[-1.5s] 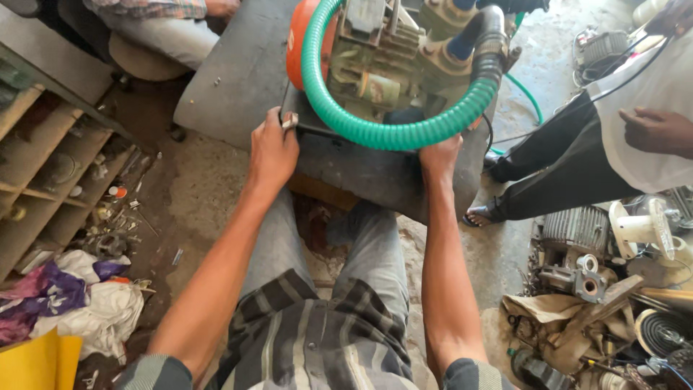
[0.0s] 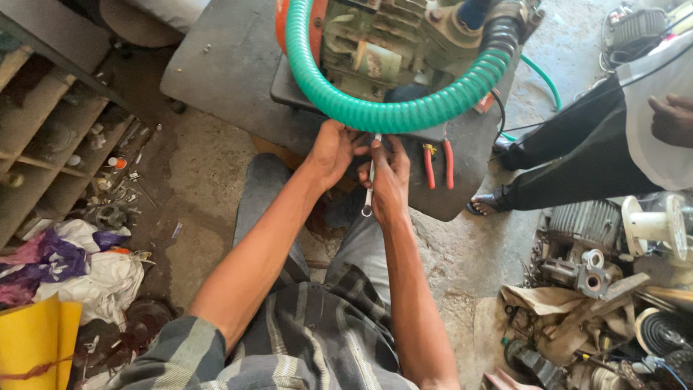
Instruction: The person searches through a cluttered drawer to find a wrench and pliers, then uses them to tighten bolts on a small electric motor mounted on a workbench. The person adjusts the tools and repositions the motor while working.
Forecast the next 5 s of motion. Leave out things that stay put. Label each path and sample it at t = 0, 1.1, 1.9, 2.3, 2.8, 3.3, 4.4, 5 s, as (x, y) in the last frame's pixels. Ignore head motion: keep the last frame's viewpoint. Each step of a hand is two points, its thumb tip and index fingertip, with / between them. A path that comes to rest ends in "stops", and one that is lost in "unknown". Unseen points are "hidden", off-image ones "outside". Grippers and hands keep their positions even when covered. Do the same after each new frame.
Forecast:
silver ring wrench: (371, 179) (344, 175) (348, 172) (352, 174) (352, 176) (352, 181) (348, 186) (344, 191)
left hand: (352, 116)/(367, 118) (360, 114)/(362, 121) (357, 112)/(359, 107) (354, 109)/(362, 103) (351, 106)/(364, 102) (352, 105)/(363, 100) (358, 115)/(368, 103) (355, 115)/(364, 110)
right hand: (376, 142)/(376, 129) (362, 142)/(360, 134) (375, 107)/(381, 115) (373, 105)/(384, 119) (373, 102)/(389, 104) (372, 101)/(385, 112) (365, 103)/(384, 106) (361, 100)/(378, 109)

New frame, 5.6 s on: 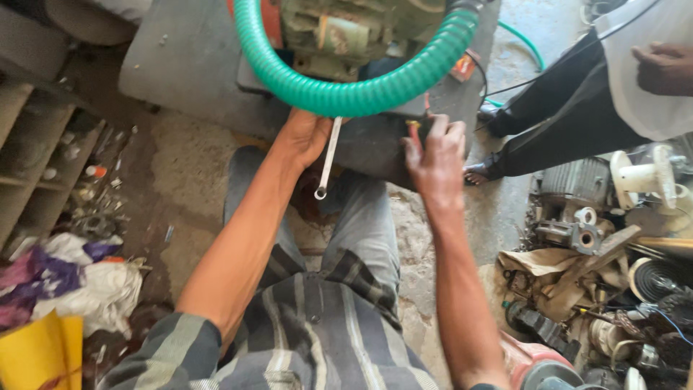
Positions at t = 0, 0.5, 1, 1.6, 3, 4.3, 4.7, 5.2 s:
red-handled pliers: (421, 126) (439, 168) (421, 100) (368, 125) (411, 102) (366, 136) (423, 100) (416, 112)
right hand: (407, 143)/(435, 121) (445, 190)/(436, 163) (435, 120)/(416, 85) (360, 169)/(372, 130) (424, 126)/(418, 83) (360, 181)/(388, 147) (436, 123)/(437, 88) (424, 125)/(430, 92)

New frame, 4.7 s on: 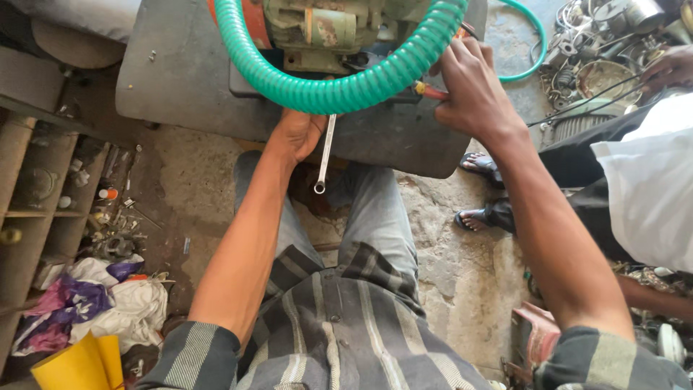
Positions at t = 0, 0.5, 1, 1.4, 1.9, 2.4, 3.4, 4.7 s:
silver ring wrench: (327, 148) (325, 149) (322, 163) (327, 147) stops
red-handled pliers: (420, 79) (414, 92) (346, 132) (369, 129) (463, 161) (411, 135) (409, 85) (406, 88)
left hand: (321, 86)/(327, 79) (321, 90)/(327, 80) (325, 91)/(337, 93) (319, 86)/(334, 82) (320, 86)/(331, 82) (324, 85)/(338, 80) (321, 82)/(336, 75) (325, 86)/(339, 82)
right hand: (436, 101)/(434, 64) (424, 104)/(426, 69) (370, 164)/(374, 138) (397, 145)/(407, 129) (442, 219)/(455, 149) (426, 159)/(421, 143) (424, 106)/(417, 68) (413, 104)/(415, 74)

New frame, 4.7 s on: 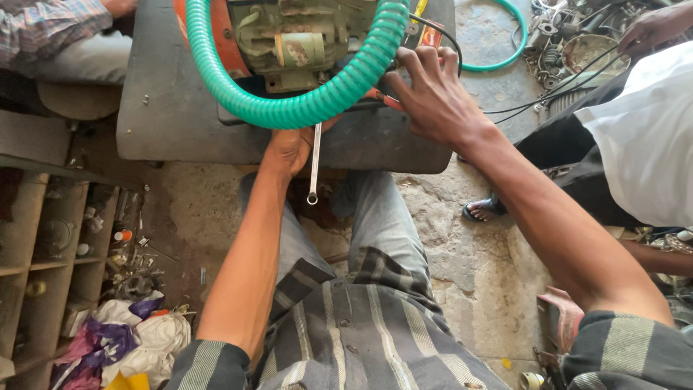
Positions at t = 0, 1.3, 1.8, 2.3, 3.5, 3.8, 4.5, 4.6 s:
right hand: (393, 105)/(390, 76) (409, 129)/(382, 81) (419, 104)/(398, 81) (403, 109)/(380, 83) (390, 100)/(391, 71) (391, 101)/(390, 76) (392, 111)/(378, 89) (396, 104)/(381, 83)

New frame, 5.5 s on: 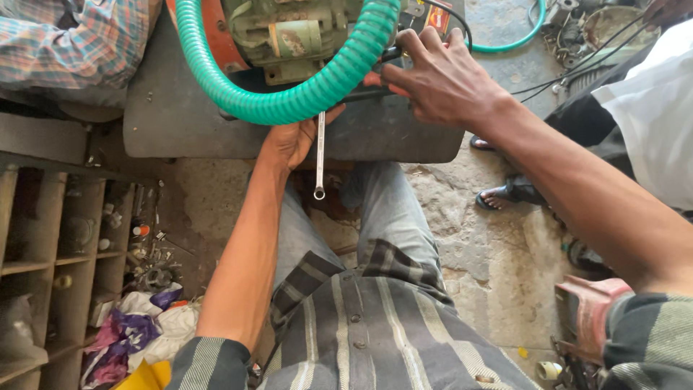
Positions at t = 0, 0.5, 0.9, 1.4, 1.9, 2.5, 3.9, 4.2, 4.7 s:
red-handled pliers: (384, 67) (336, 132) (401, 86) (390, 75) (359, 114) (375, 90) (384, 67) (381, 79) (380, 91)
right hand: (411, 101)/(389, 75) (359, 159)/(347, 144) (416, 105)/(418, 87) (415, 102)/(398, 65) (363, 148)/(374, 132) (390, 133)/(395, 83) (402, 87)/(399, 59) (402, 117)/(393, 73) (394, 120)/(386, 95)

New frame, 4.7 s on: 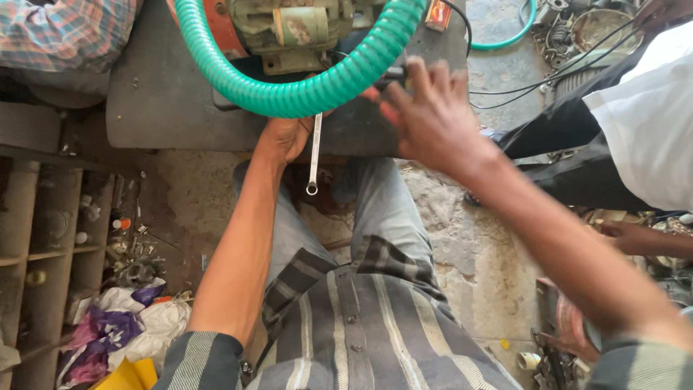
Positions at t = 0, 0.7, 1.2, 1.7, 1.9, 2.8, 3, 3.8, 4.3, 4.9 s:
silver ring wrench: (315, 149) (310, 162) (308, 168) (314, 158) (317, 164) (309, 156) (304, 158) (328, 150) (325, 148) (318, 148)
red-handled pliers: (382, 85) (394, 66) (381, 82) (360, 119) (353, 125) (389, 75) (387, 81) (388, 55) (394, 57) (349, 118)
left hand: (310, 87)/(321, 80) (306, 86)/(313, 86) (308, 84)/(317, 88) (320, 92)/(320, 89) (325, 90)/(331, 85) (300, 89)/(309, 79) (300, 91)/(308, 82) (328, 82)/(338, 96) (325, 79)/(341, 94) (320, 75)/(328, 77)
right hand: (395, 115)/(389, 89) (419, 91)/(401, 43) (403, 110)/(402, 49) (365, 149)/(387, 121) (352, 156)/(376, 143) (412, 100)/(410, 52) (412, 111)/(412, 62) (399, 77)/(407, 32) (406, 82)/(411, 38) (347, 158)/(354, 124)

